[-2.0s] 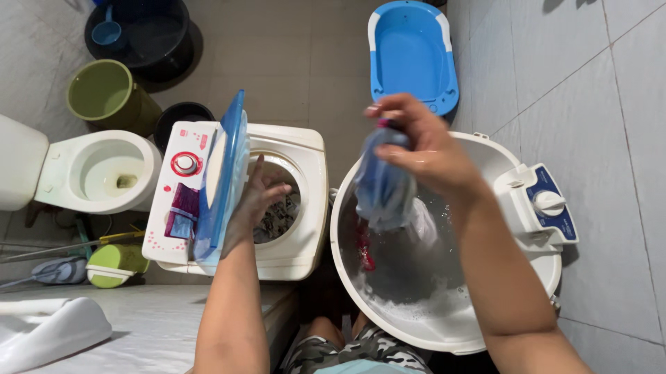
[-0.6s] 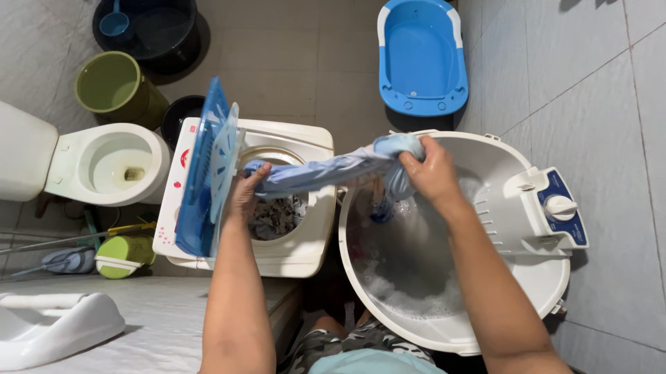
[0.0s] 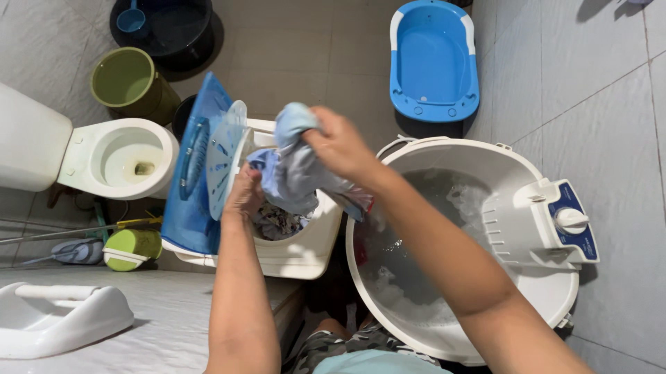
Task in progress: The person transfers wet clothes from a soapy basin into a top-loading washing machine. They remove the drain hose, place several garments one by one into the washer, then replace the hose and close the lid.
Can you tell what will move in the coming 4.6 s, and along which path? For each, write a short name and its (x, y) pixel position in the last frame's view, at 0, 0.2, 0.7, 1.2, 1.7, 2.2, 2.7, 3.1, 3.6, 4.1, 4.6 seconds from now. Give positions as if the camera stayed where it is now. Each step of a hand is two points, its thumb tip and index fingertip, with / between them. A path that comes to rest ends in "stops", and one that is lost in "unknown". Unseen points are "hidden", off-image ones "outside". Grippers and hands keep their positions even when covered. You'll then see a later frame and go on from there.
translucent blue washer lid: (193, 166) (211, 169) (191, 166) (180, 166) (183, 161) (173, 160) (173, 159) (189, 161) (187, 158) (190, 161) (204, 164)
round white slotted spinner cover: (226, 160) (233, 161) (226, 158) (216, 154) (219, 150) (213, 152) (217, 149) (224, 150) (222, 149) (222, 152) (231, 156)
translucent white inner washer lid: (236, 175) (243, 172) (233, 182) (223, 183) (228, 181) (227, 177) (228, 179) (235, 180) (234, 180) (232, 182) (238, 185)
light blue garment with pink trim: (295, 168) (288, 176) (289, 189) (266, 169) (274, 196) (286, 209) stops
long pale lilac garment: hidden hidden (462, 201) hidden hidden hidden (386, 201) (414, 197) (475, 179) (354, 169) (300, 185)
left hand: (259, 172)/(264, 152) (276, 173)/(273, 155) (258, 164)/(263, 162) (245, 166)/(248, 149) (256, 168)/(259, 164) (247, 171)/(253, 161) (250, 175)/(256, 161) (257, 178)/(253, 161) (258, 177)/(243, 160) (280, 175)/(245, 156) (285, 169)/(244, 153)
right hand: (302, 133)/(296, 124) (283, 158)/(275, 143) (335, 186)/(342, 177) (282, 162)/(282, 153) (376, 158)/(376, 153) (389, 210)/(407, 190) (380, 207)/(390, 205) (443, 168)/(441, 174) (603, 68)/(569, 106) (375, 77)/(359, 71) (279, 142)/(273, 146)

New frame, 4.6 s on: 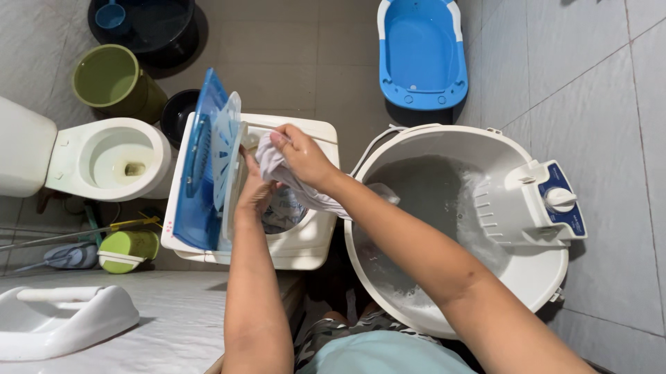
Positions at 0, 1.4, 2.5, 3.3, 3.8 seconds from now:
translucent blue washer lid: (198, 161) (183, 164) (177, 162) stops
round white slotted spinner cover: (225, 153) (214, 151) (212, 146) stops
long pale lilac garment: (297, 179) (348, 161) (274, 181) (291, 199) (291, 199)
small red garment: (361, 233) (361, 233) (361, 233) (361, 233) (364, 219)
left hand: (280, 164)/(238, 149) (261, 164)/(232, 142) (252, 169)/(242, 141) (249, 178)/(251, 155) (249, 183)/(245, 160)
right hand: (275, 136)/(269, 140) (403, 136)/(428, 134) (276, 169)/(285, 153) (383, 181)/(382, 175) (352, 224)/(353, 219)

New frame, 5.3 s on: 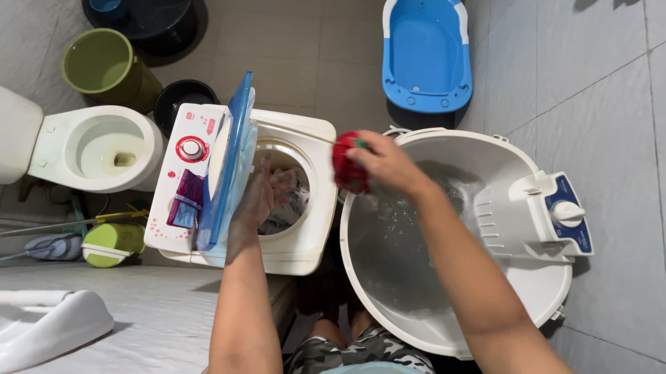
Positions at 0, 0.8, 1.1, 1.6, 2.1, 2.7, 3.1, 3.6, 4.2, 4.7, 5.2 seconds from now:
translucent blue washer lid: (226, 164) (236, 168) (255, 174) (267, 175) (257, 170) (238, 162) (236, 164) (232, 165) (231, 164) (230, 165) (221, 160)
small red garment: (351, 163) (300, 172) (304, 180) (300, 180) stops
pale green patterned garment: hidden hidden hidden hidden (390, 209) (447, 162) (402, 139) (365, 199) (378, 207) (390, 142) (289, 168)
left hand: (261, 161)/(269, 157) (297, 174)/(285, 158) (318, 180)/(299, 159) (319, 182)/(300, 164) (296, 179)/(277, 162) (281, 174)/(257, 151) (295, 190)/(258, 155) (289, 184)/(255, 158) (271, 190)/(251, 157) (267, 192)/(248, 153) (268, 178)/(242, 152)
right hand: (350, 154)/(344, 152) (355, 163)/(358, 150) (397, 202)/(407, 178) (377, 228)/(391, 215) (385, 201)/(394, 203) (474, 113)/(483, 126) (416, 97)/(422, 104) (365, 189)/(362, 192) (391, 192)/(388, 197) (378, 114)/(394, 116) (291, 148)/(297, 134)

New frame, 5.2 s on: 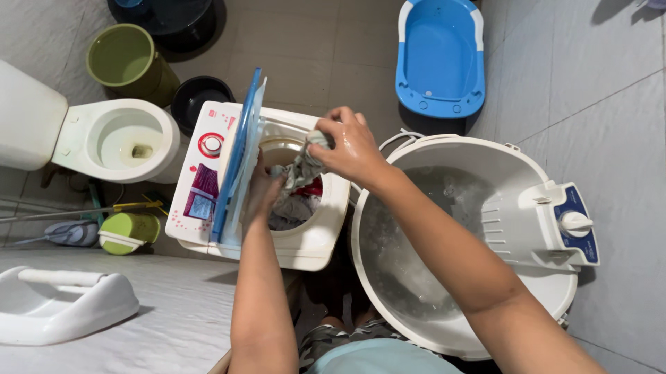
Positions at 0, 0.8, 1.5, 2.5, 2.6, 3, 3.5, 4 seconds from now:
translucent blue washer lid: (237, 156) (197, 150) (269, 168) (262, 168) stops
round white slotted spinner cover: (253, 145) (232, 126) hidden hidden hidden hidden hidden hidden
translucent white inner washer lid: (246, 187) (235, 173) hidden hidden hidden hidden hidden hidden
pale green patterned garment: (303, 166) (297, 202) stops
small white garment: (419, 272) (419, 272) (396, 213) (492, 200) (530, 198) (497, 217) (475, 220) (487, 210)
left hand: (282, 175)/(258, 148) (258, 178)/(245, 147) (317, 175)/(299, 153) (307, 195)/(300, 172) (306, 196)/(299, 173) (301, 196)/(300, 174) (298, 198)/(301, 175) (303, 196)/(299, 171)
right hand: (311, 147)/(317, 133) (407, 162)/(402, 160) (382, 224)/(403, 205) (480, 167)/(472, 181) (493, 157)/(486, 172) (469, 177)/(479, 162) (464, 206)/(474, 194) (452, 176)/(450, 176)

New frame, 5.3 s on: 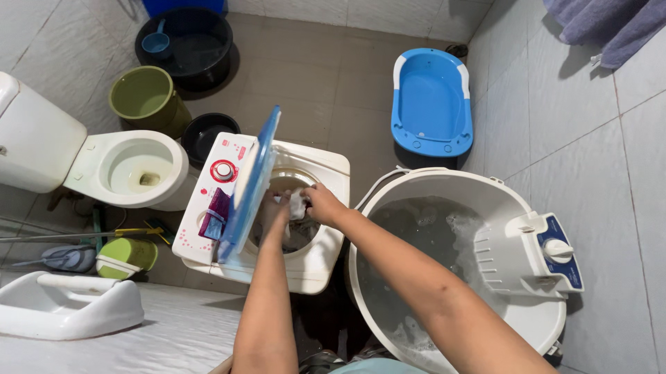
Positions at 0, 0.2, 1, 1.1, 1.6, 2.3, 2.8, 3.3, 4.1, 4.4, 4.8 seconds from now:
translucent blue washer lid: (250, 185) (246, 181) (217, 181) (203, 179) (209, 181) (207, 180) (207, 172) (195, 167) (195, 166) (210, 168) (213, 172)
round white slotted spinner cover: (262, 175) (260, 162) (248, 151) (241, 148) (242, 147) (242, 146) (241, 147) (239, 140) (241, 140) (245, 143) (245, 147)
translucent white inner washer lid: (250, 213) (254, 199) (245, 201) (238, 199) (242, 198) (239, 199) (241, 199) (240, 192) stops
small gray sock: hidden hidden hidden hidden hidden hidden hidden hidden (374, 251) (385, 235) (386, 193)
left hand: (288, 192)/(280, 195) (288, 190)/(282, 192) (266, 195)/(257, 178) (257, 196)/(250, 178) (245, 179)/(260, 178) (231, 179)/(252, 175) (256, 177)/(251, 173) (256, 180)/(247, 173) (261, 184)/(247, 170) (267, 186)/(255, 174) (269, 189)/(265, 180)
right hand: (311, 210)/(302, 191) (305, 216)/(301, 195) (309, 185)/(304, 181) (305, 180)/(304, 178) (286, 192)/(291, 190) (287, 186)/(284, 180) (392, 200)/(391, 196) (391, 286)/(415, 270) (371, 252)/(376, 253) (388, 221)/(390, 227) (376, 182)/(373, 182)

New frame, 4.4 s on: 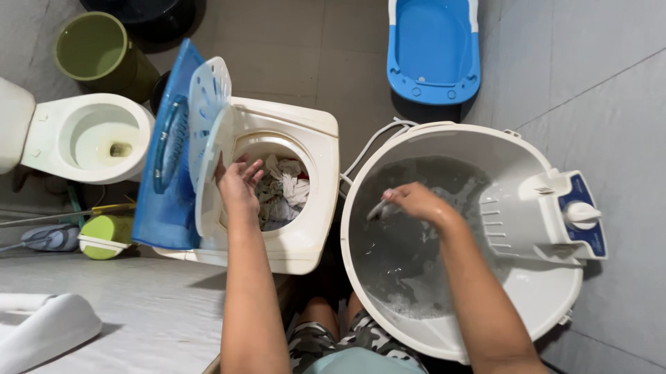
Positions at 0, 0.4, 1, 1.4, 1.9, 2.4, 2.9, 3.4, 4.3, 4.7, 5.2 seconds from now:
translucent blue washer lid: (169, 149) (175, 152) (217, 153) (194, 153) (242, 169) (215, 149) (183, 150) (183, 154) (192, 154) (189, 155) (223, 159)
round white slotted spinner cover: (207, 114) (210, 118) (236, 139) (220, 121) (265, 85) (236, 125) (217, 119) (216, 121) (217, 122) (217, 119) (241, 147)
translucent white inner washer lid: (213, 171) (215, 173) (225, 189) (221, 178) (225, 181) (230, 185) (218, 180) (220, 176) (220, 181) (221, 180) (232, 187)
small gray sock: (383, 209) (380, 166) (293, 157) (264, 181) (272, 186) (279, 190) (279, 190) (279, 190) hidden hidden hidden
dark blue and yellow garment: hidden hidden hidden hidden hidden hidden (379, 232) (395, 189) (279, 152) (264, 171) (287, 201)
left hand: (240, 165)/(226, 150) (244, 167)/(240, 156) (263, 171)/(243, 152) (253, 170)/(240, 153) (273, 185)/(263, 169) (257, 180)/(246, 145) (245, 181)/(229, 145) (243, 180)/(230, 149) (258, 181)/(231, 154) (257, 181)/(227, 153) (256, 193)/(245, 154)
right hand: (385, 195)/(388, 200) (364, 157)/(361, 155) (297, 134)/(295, 124) (309, 158)/(304, 143) (401, 231)/(416, 207) (371, 260)/(383, 248) (374, 222)/(379, 220) (403, 178)/(414, 186) (275, 146)/(270, 140) (279, 161)/(280, 152) (393, 194)/(396, 186)

